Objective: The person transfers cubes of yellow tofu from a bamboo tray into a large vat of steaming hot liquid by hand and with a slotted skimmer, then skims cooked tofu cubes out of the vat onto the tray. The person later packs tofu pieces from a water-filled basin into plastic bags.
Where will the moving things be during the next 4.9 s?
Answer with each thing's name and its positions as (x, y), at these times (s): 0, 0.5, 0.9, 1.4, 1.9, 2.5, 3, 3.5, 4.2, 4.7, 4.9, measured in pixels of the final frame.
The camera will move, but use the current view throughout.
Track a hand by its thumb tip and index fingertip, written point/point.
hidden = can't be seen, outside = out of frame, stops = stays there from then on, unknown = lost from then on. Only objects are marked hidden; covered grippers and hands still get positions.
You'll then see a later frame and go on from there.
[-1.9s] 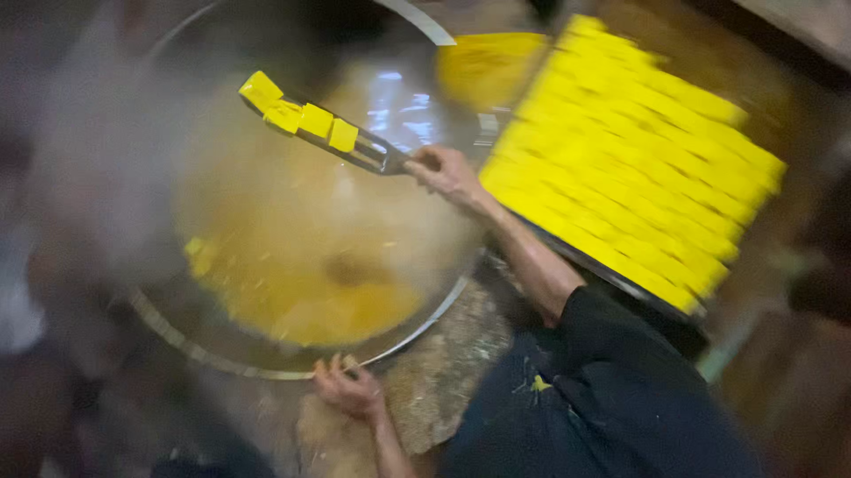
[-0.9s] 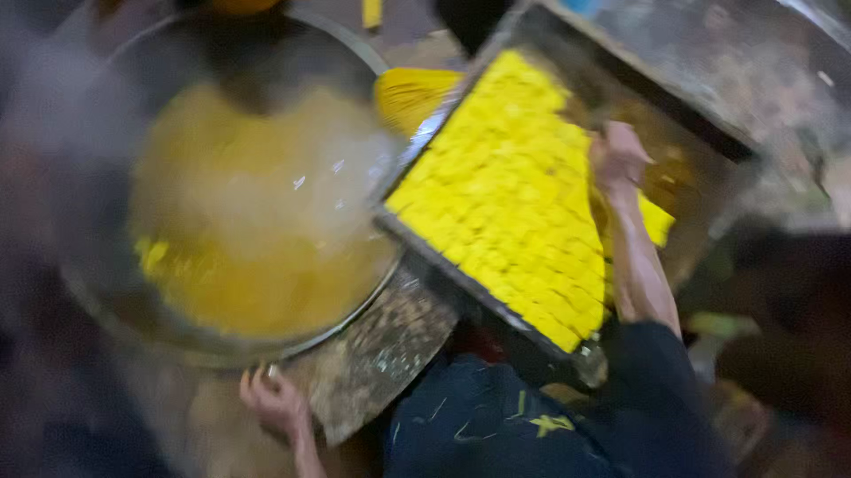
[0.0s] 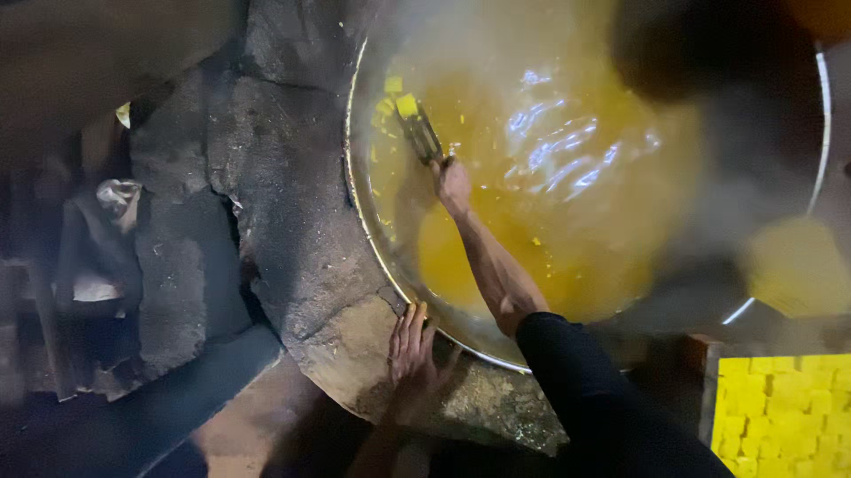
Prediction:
slotted skimmer: (420, 133) (422, 179) (441, 227) (426, 234) (408, 202) (427, 187) (413, 194) (599, 187) outside outside outside
scoop of yellow tofu cubes: (402, 101) (426, 176) (436, 217) (412, 210) (388, 152) (424, 176) (397, 160) (593, 136) outside hidden hidden
left hand: (461, 346)/(433, 314) (458, 348)/(435, 317) (458, 348)/(436, 315) (457, 347)/(437, 316) (456, 346)/(432, 324) (451, 348)/(432, 320) (448, 347)/(428, 322) (430, 342)/(414, 323) (521, 416)/(521, 405) outside/(492, 466) outside/(466, 471)
right hand: (422, 149)/(438, 150) (443, 216)/(448, 226) (462, 264)/(472, 269) (431, 248)/(440, 248) (392, 212)/(399, 207) (448, 234)/(456, 239) (414, 204)/(417, 188) (591, 274)/(582, 261) outside outside outside

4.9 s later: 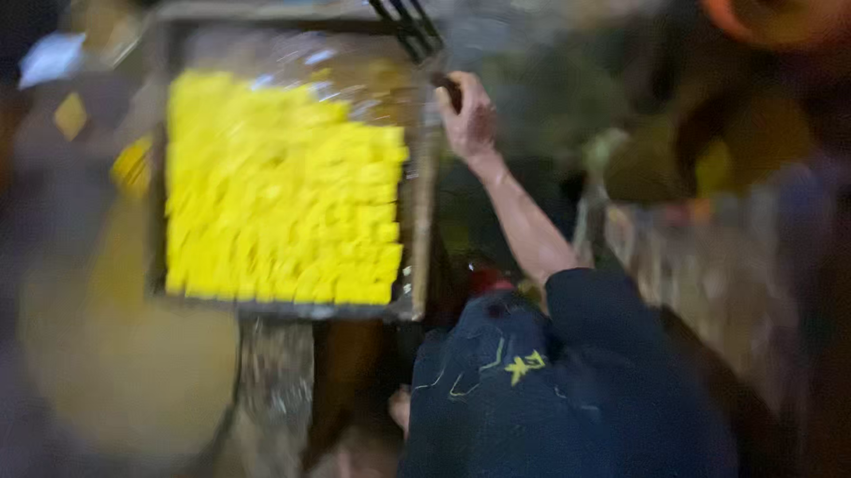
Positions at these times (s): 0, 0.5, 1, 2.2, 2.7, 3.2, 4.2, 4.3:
slotted skimmer: (418, 32) (752, 120) hidden hidden hidden hidden hidden hidden
wood-framed bamboo tray of tofu: (293, 166) (293, 166) (293, 166) (313, 142) outside outside outside outside
left hand: (384, 390)/(372, 395) (378, 351)/(370, 360) (317, 308)/(332, 319) (274, 269)/(282, 288) unknown
right hand: (436, 90)/(444, 82) (707, 124)/(728, 138) (717, 73)/(770, 68) (359, 32)/(361, 33) outside outside outside outside

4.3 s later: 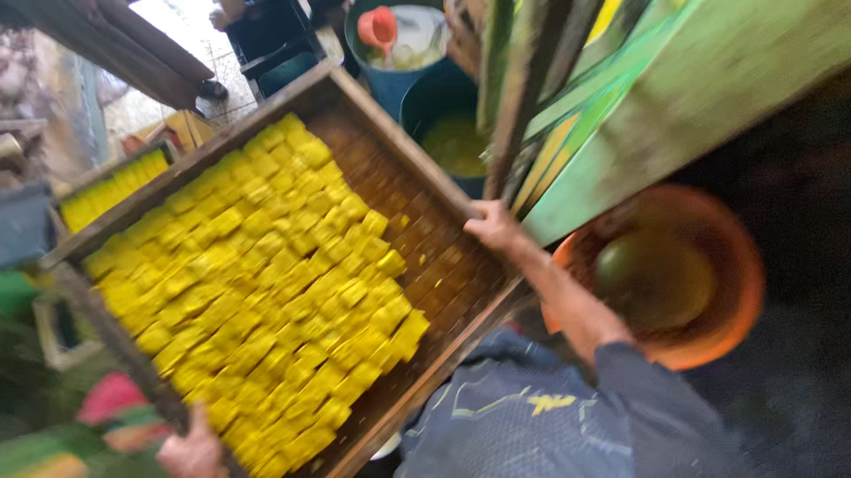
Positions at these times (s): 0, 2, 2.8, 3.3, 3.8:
wood-framed bamboo tray of tofu: (286, 285) (348, 7) stops
right hand: (468, 227)/(462, 218) (338, 225)/(342, 234) (155, 188)/(162, 187) (170, 217)/(173, 215) (161, 196)/(149, 182)

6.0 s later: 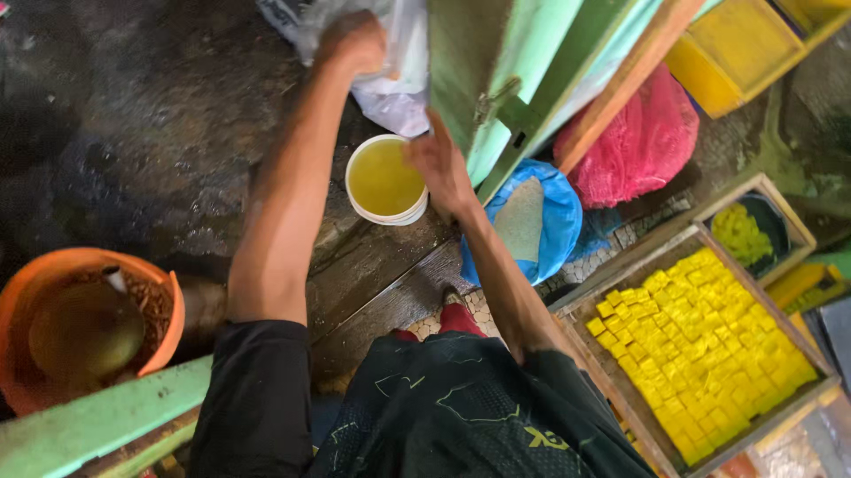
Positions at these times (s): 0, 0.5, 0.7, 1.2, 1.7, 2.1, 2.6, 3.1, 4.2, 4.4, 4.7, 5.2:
white plastic bag: (362, 40) (244, 182) (379, 259) (396, 355) (389, 403) (376, 464) outside outside (319, 474) (317, 457) (331, 459) (330, 466)
handful of yellow tofu pieces: hidden hidden hidden hidden hidden hidden hidden hidden (322, 433) (335, 460) hidden hidden
left hand: (405, 69)/(381, 39) (247, 203)/(188, 181) (384, 281)/(363, 249) (392, 368)/(384, 360) (380, 436)/(381, 437) outside outside outside outside outside (329, 477)/(329, 475) outside
right hand: (408, 149)/(434, 107) (396, 163)/(409, 134) (424, 271)/(405, 246) (408, 352)/(413, 324) (385, 353)/(381, 360) (360, 428)/(366, 427) (314, 443)/(318, 427) (325, 427)/(315, 411) (314, 432)/(313, 432) (321, 459)/(323, 460) (334, 416)/(335, 400) (327, 465)/(326, 460)

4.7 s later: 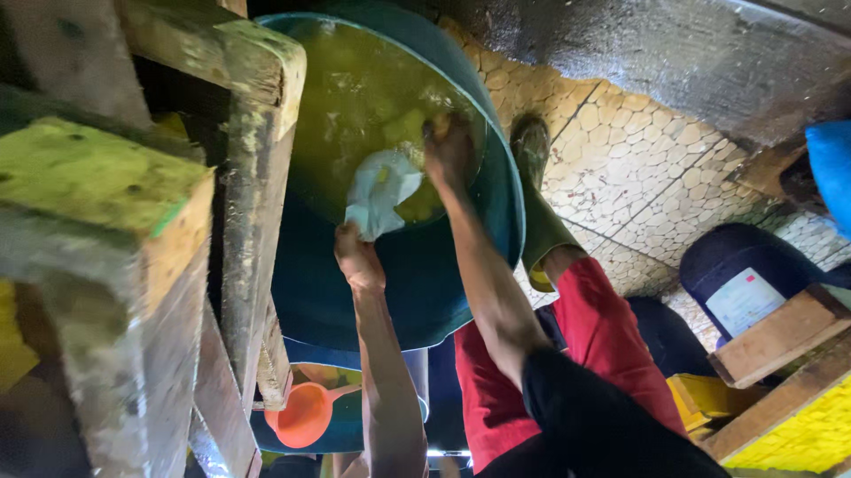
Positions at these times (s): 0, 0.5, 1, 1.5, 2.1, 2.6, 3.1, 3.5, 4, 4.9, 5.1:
white plastic bag: (380, 193) (370, 197) (373, 213) (389, 230) (378, 244) (392, 235) (365, 207) (376, 208) (371, 225) (363, 216) (363, 198)
handful of yellow tofu pieces: hidden hidden hidden hidden (382, 160) (410, 122) (392, 217) hidden hidden hidden hidden
handful of yellow tofu pieces: hidden hidden hidden hidden hidden hidden hidden hidden hidden (406, 145) (405, 197)
left hand: (366, 218)/(362, 210) (343, 214)/(344, 209) (355, 257)/(355, 250) (351, 270)/(352, 264) (343, 277)/(344, 272) (357, 258)/(357, 259) (351, 234)/(345, 220) (356, 251)/(357, 243) (351, 278)/(350, 272) (350, 249)/(348, 241) (357, 237)/(352, 224)
right hand: (418, 127)/(442, 106) (371, 197)/(370, 184) (388, 122)/(395, 103) (390, 131)/(396, 119) (373, 129)/(359, 144) (413, 82)/(390, 92) (385, 177)/(362, 184) (388, 150)/(399, 141) (375, 155)/(380, 134) (405, 116)/(406, 112) (403, 161)/(387, 158)

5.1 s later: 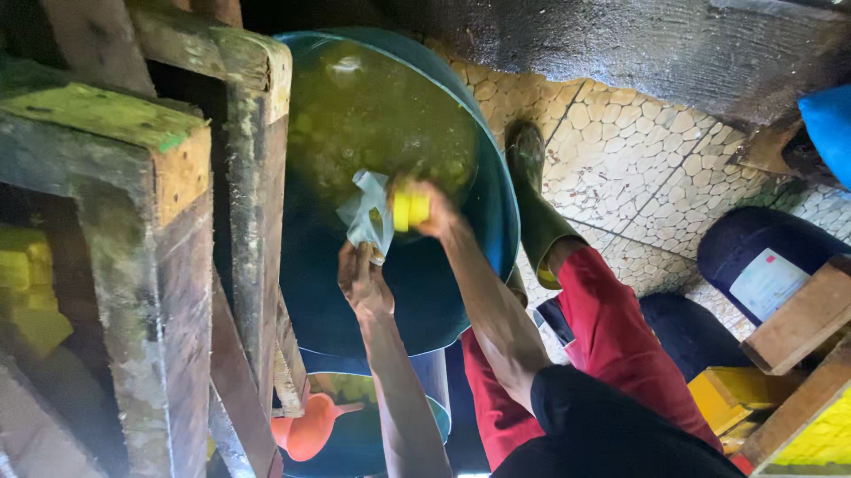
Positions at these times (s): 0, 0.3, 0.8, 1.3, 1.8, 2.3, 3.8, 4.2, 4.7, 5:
white plastic bag: (368, 212) (373, 212) (385, 248) (390, 246) (375, 279) (386, 289) (379, 245) (381, 239) (355, 242) (366, 221)
handful of yellow tofu pieces: (410, 208) (377, 218) hidden hidden hidden hidden hidden hidden hidden hidden
handful of yellow tofu pieces: hidden hidden hidden hidden hidden hidden hidden (398, 192) (391, 168) (401, 177)
left hand: (365, 250)/(360, 239) (355, 258)/(355, 253) (371, 298)/(369, 293) (372, 300)/(371, 298) (368, 331)/(367, 326) (369, 338)/(369, 334) (349, 295)/(347, 288) (350, 293)/(347, 286) (329, 310)/(326, 303) (339, 258)/(330, 250)
right hand: (404, 174)/(389, 173) (387, 187)/(384, 180) (361, 176)/(361, 161) (359, 195)/(359, 185) (316, 211)/(315, 203) (341, 212)/(341, 205) (381, 173)/(387, 164) (379, 182)/(379, 176) (384, 141)/(392, 153) (404, 137)/(386, 135)

